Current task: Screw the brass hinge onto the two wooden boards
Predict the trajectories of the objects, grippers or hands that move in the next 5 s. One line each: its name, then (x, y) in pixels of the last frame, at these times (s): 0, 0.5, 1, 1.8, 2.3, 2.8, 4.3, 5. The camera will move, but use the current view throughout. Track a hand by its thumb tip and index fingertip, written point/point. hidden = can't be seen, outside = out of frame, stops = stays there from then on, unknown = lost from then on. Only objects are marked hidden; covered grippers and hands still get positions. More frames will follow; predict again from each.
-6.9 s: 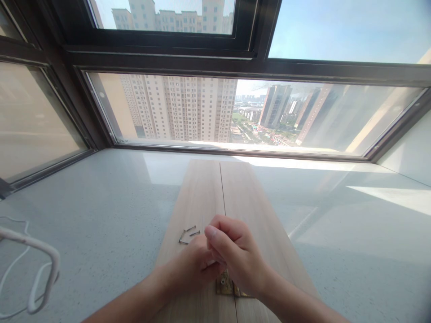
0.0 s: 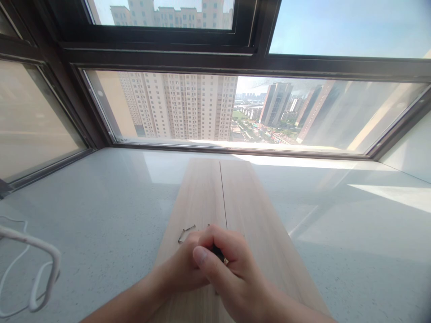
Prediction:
black-handled screwdriver: (217, 252) (217, 247) (223, 234) (222, 234) (220, 238) hidden hidden (226, 252)
right hand: (195, 249)/(199, 263) (196, 250)/(200, 261) (203, 236)/(206, 244) (204, 233)/(208, 250) (201, 239)/(206, 256) (200, 237)/(206, 257) (209, 231)/(222, 258) (210, 227)/(215, 247)

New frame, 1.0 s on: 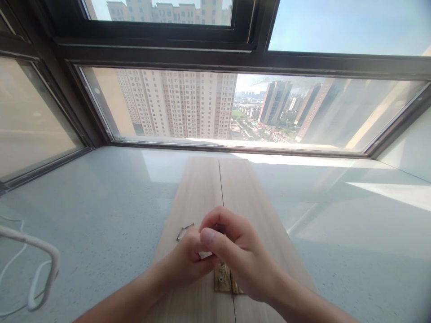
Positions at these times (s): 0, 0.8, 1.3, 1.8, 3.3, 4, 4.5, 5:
black-handled screwdriver: (220, 231) (220, 231) (218, 236) hidden hidden (223, 249) hidden hidden
left hand: (217, 256)/(217, 261) (218, 255)/(217, 261) (219, 256)/(217, 261) (218, 258)/(220, 262) (220, 258)/(225, 268) (221, 257)/(217, 269) (221, 263)/(225, 264) (216, 259)/(219, 268)
right hand: (201, 233)/(204, 242) (201, 231)/(206, 248) (198, 236)/(203, 254) (198, 235)/(204, 255) (206, 228)/(220, 255) (207, 224)/(213, 244) (203, 228)/(217, 253) (202, 233)/(213, 255)

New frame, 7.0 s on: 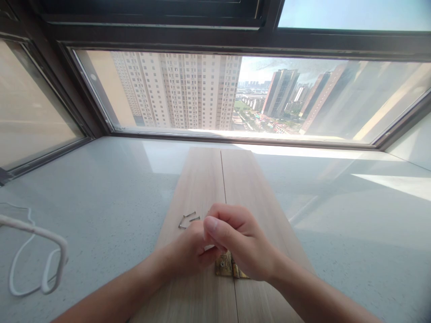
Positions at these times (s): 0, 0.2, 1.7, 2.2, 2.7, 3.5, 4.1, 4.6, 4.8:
right hand: (204, 221)/(214, 244) (203, 222)/(214, 245) (208, 220)/(220, 244) (209, 219)/(220, 245) (215, 238)/(212, 240) (227, 243)/(223, 236) (220, 248)/(223, 238) (226, 241)/(223, 245) (219, 241)/(221, 244)

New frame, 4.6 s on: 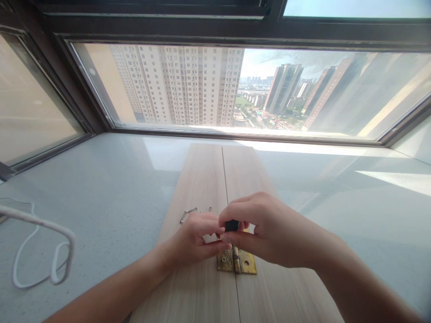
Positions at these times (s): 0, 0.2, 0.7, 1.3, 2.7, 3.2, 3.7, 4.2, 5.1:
black-handled screwdriver: (231, 226) (226, 227) (229, 227) (229, 226) (228, 229) (229, 227) (244, 214) (241, 215) (239, 219)
left hand: (229, 242)/(227, 246) (225, 242)/(226, 250) (224, 242)/(231, 249) (224, 241)/(228, 249) (224, 243)/(230, 253) (221, 244)/(234, 246) (228, 252)/(236, 250) (223, 240)/(228, 240) (222, 241)/(227, 244)
right hand: (228, 236)/(226, 241) (221, 236)/(224, 239) (233, 236)/(219, 241) (231, 238)/(223, 242) (229, 241)/(220, 245) (228, 239)/(230, 240) (237, 225)/(238, 225) (233, 228)/(238, 228) (232, 232)/(234, 231)

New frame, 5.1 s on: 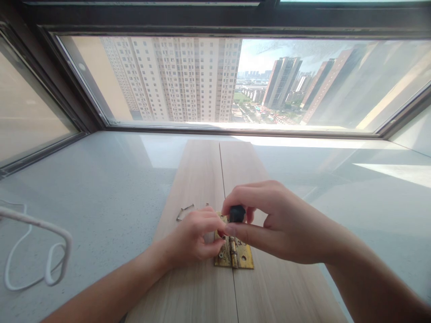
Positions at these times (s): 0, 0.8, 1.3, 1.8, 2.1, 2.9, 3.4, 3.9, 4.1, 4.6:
black-handled screwdriver: (236, 214) (229, 219) (228, 218) (224, 223) (223, 223) (225, 222) (222, 220) (220, 220) (222, 221) (225, 219)
right hand: (229, 229)/(231, 227) (224, 232)/(225, 232) (224, 231)/(220, 231) (218, 239)/(224, 233) (220, 234)/(210, 235) (225, 231)/(224, 229) (224, 229)/(215, 226) (223, 232)/(208, 227) (221, 234)/(221, 228) (222, 230)/(212, 228)

